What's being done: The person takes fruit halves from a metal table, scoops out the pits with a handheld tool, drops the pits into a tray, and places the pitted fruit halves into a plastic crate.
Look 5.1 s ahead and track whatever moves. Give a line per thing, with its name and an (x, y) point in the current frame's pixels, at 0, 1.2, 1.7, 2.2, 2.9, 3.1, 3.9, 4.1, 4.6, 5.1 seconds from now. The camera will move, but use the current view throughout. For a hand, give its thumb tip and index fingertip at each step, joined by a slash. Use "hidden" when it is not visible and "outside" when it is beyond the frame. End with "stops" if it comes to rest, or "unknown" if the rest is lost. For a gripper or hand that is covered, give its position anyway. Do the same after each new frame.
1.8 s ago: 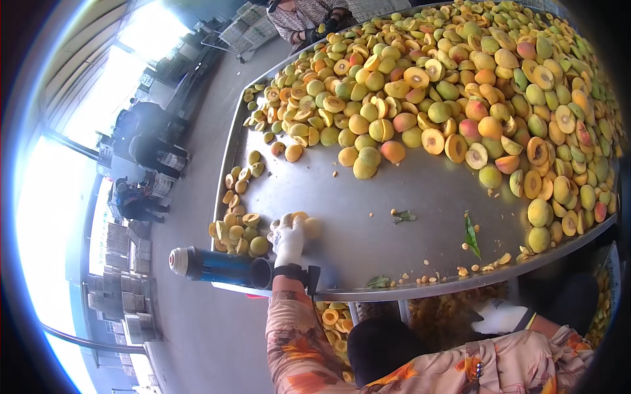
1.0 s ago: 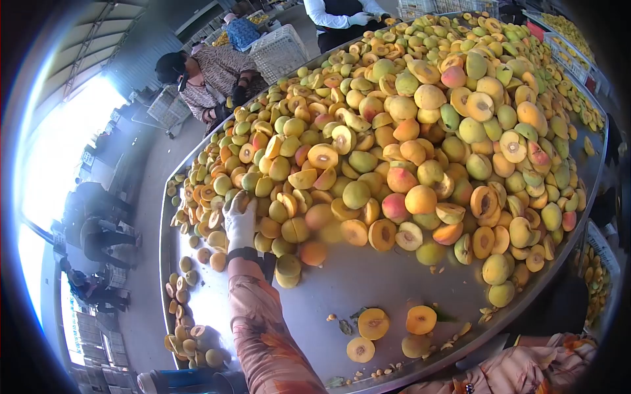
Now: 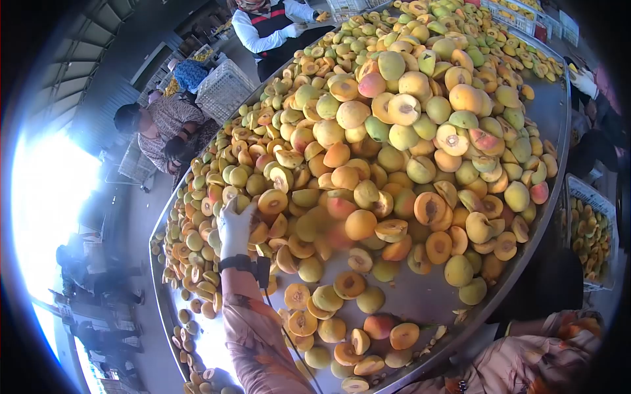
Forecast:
metal pitting spoon: hidden (445, 365) (478, 335) outside outside outside outside outside outside outside
yellow-orange peach half: hidden (292, 245) outside outside hidden hidden outside hidden hidden outside
left hand: (253, 207)/(243, 203) (298, 236)/(275, 234) outside outside unknown
right hand: (451, 361)/(439, 351) (456, 371)/(453, 360) (493, 343)/(481, 327) outside outside outside outside outside outside outside

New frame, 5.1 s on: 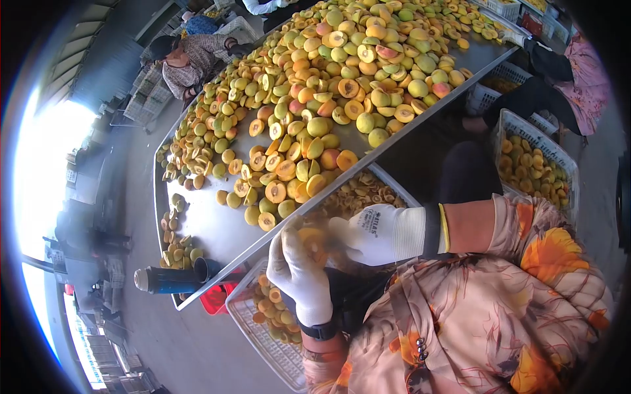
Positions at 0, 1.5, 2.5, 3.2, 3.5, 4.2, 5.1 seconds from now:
metal pitting spoon: (333, 243) (360, 227) (363, 234) (373, 255) (373, 239) (362, 211) (364, 264)
yellow peach half: hidden hidden (338, 223) (353, 237) (276, 269) hidden hidden
yellow-orange peach half: hidden hidden hidden hidden hidden (308, 189) (337, 255)
left hand: (284, 230)/(299, 219) (257, 269)/(250, 267) (318, 212)/(334, 201) (327, 225)/(346, 213) (259, 255)/(268, 254) (316, 190)/(301, 182) (310, 265)/(322, 232)
right hand: (347, 251)/(342, 237) (381, 234)/(375, 228) (363, 238)/(360, 229) (387, 285)/(385, 285) (392, 249)/(386, 240) (376, 226)/(374, 215) (363, 277)/(358, 263)

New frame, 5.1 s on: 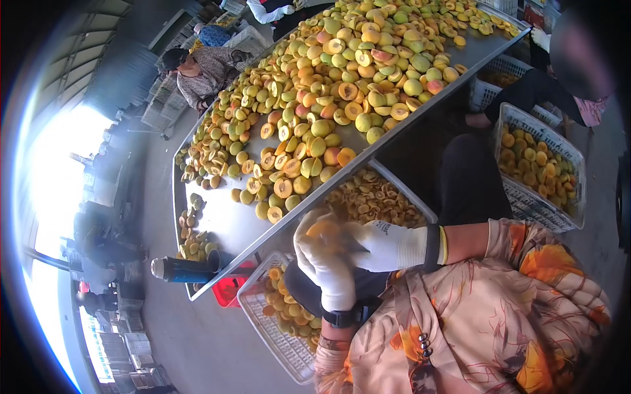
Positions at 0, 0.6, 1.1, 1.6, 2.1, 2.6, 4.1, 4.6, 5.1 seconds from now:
metal pitting spoon: (349, 244) (349, 243) (348, 238) (349, 234) (371, 230) (373, 219) (360, 244) (370, 231) (344, 211)
yellow-orange peach half: (322, 232) (329, 223) (329, 218) (335, 212) hidden hidden hidden hidden hidden
orange peach half: (346, 157) (346, 157) (346, 157) (346, 157) (346, 157) (348, 155) (302, 241) hidden hidden
pale yellow peach half: (275, 214) (275, 214) (275, 214) (275, 214) (275, 214) (275, 214) (275, 214) (273, 213) (284, 201)
left hand: (296, 238)/(311, 214) (300, 223)/(321, 206) (298, 216)/(321, 203) (306, 201)/(333, 199) (265, 249)/(256, 247) (349, 156)/(338, 148) (283, 231)/(297, 225) (279, 215)/(268, 216) (284, 200)/(280, 189)
right hand: (348, 255)/(345, 243) (358, 262)/(339, 252) (347, 250)/(332, 244) (355, 250)/(351, 251) (388, 236)/(382, 231) (387, 224)/(382, 220) (378, 257)/(375, 251) (382, 234)/(381, 230) (353, 225)/(354, 218)

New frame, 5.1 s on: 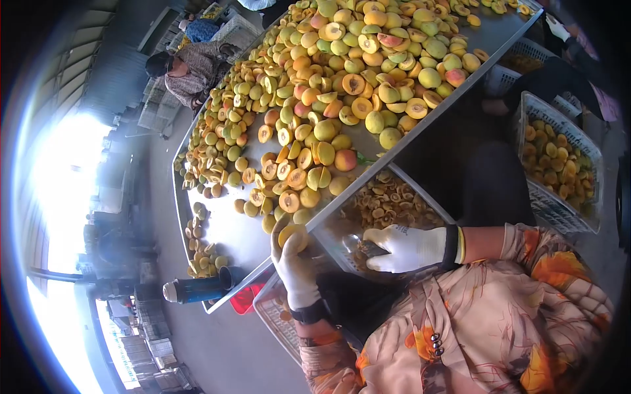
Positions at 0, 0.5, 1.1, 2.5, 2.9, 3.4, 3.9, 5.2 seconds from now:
metal pitting spoon: (361, 245) (367, 273) (371, 303) (354, 238) (356, 264) (372, 290) (368, 286) (376, 268)
pale yellow peach half: (292, 236) (350, 278) (348, 280) hidden hidden hidden hidden hidden
yellow-orange peach half: hidden hidden hidden (331, 257) (355, 278) (343, 281) (347, 279) (365, 253)
left hand: (292, 234)/(286, 218) (325, 278)/(336, 253) (317, 269)/(350, 251) (328, 254)/(331, 241) (357, 279)/(356, 260) (324, 282)/(335, 269) (320, 281)/(330, 261) (344, 249)/(352, 234)
right hand: (372, 264)/(372, 251) (362, 284)/(351, 271) (400, 327)/(405, 324) (362, 260)/(355, 236) (364, 288)/(369, 270) (374, 298)/(374, 293) (369, 296)/(364, 287) (388, 287)/(388, 282)

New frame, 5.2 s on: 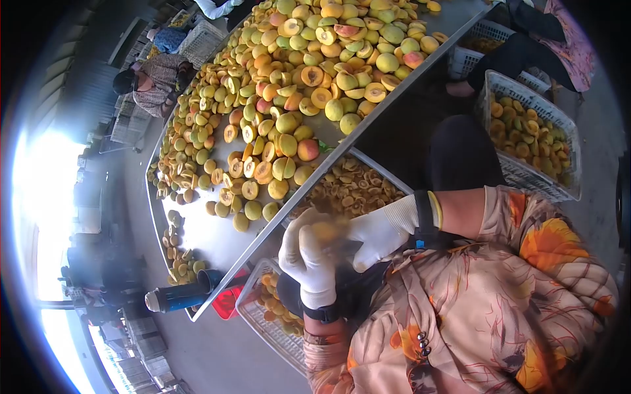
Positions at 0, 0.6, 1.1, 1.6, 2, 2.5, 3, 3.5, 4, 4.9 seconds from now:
metal pitting spoon: (343, 248) (324, 261) (344, 219) (343, 206) (316, 232) (332, 261) (328, 255) (329, 250) (337, 246) (357, 227)
yellow-orange peach half: (326, 231) (306, 242) hidden hidden hidden hidden hidden hidden hidden hidden
orange peach half: hidden hidden hidden (261, 190) (298, 225) (305, 254) (302, 244) (307, 235) (316, 229) hidden
left hand: (304, 229)/(313, 215) (270, 237)/(297, 219) (257, 231)/(247, 228) (273, 191)/(257, 182) (280, 245)/(280, 205) (280, 259)/(286, 235) (275, 246)/(286, 229) (283, 237)/(291, 217) (288, 221)/(309, 209) (265, 165)/(250, 165)
right hand: (357, 267)/(358, 262) (364, 287)/(368, 282) (361, 224)/(361, 215) (356, 215)/(355, 205) (327, 243)/(323, 234) (332, 269)/(323, 257) (328, 266)/(313, 259) (328, 261)/(322, 257) (357, 275)/(362, 270) (367, 230)/(368, 224)

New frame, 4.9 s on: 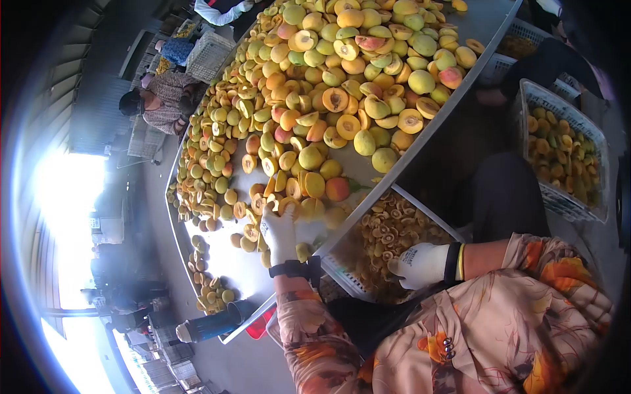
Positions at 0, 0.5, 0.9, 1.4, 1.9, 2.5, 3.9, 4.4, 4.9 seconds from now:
metal pitting spoon: (391, 277) (364, 280) (369, 333) (375, 350) (379, 337) (360, 306) (395, 270) (351, 338) (369, 355)
yellow peach half: (288, 208) (300, 270) (343, 333) (349, 356) (357, 330) (334, 316) hidden hidden hidden
yellow-green peach half: hidden hidden hidden hidden hidden hidden (276, 274) (331, 347) (341, 366)
left hand: (290, 205)/(273, 203) (298, 267)/(299, 254) (314, 338)/(328, 310) (318, 360)/(335, 337) (325, 330)/(351, 306) (313, 321)/(332, 302) (276, 273)/(269, 264) (305, 352)/(316, 328) (319, 371)/(320, 350)
right hand: (402, 280)/(403, 272) (376, 300)/(370, 281) (368, 342)/(360, 329) (375, 362)/(357, 351) (391, 356)/(392, 351) (375, 310)/(369, 298) (398, 281)/(388, 266) (362, 349)/(361, 336) (371, 360)/(367, 352)

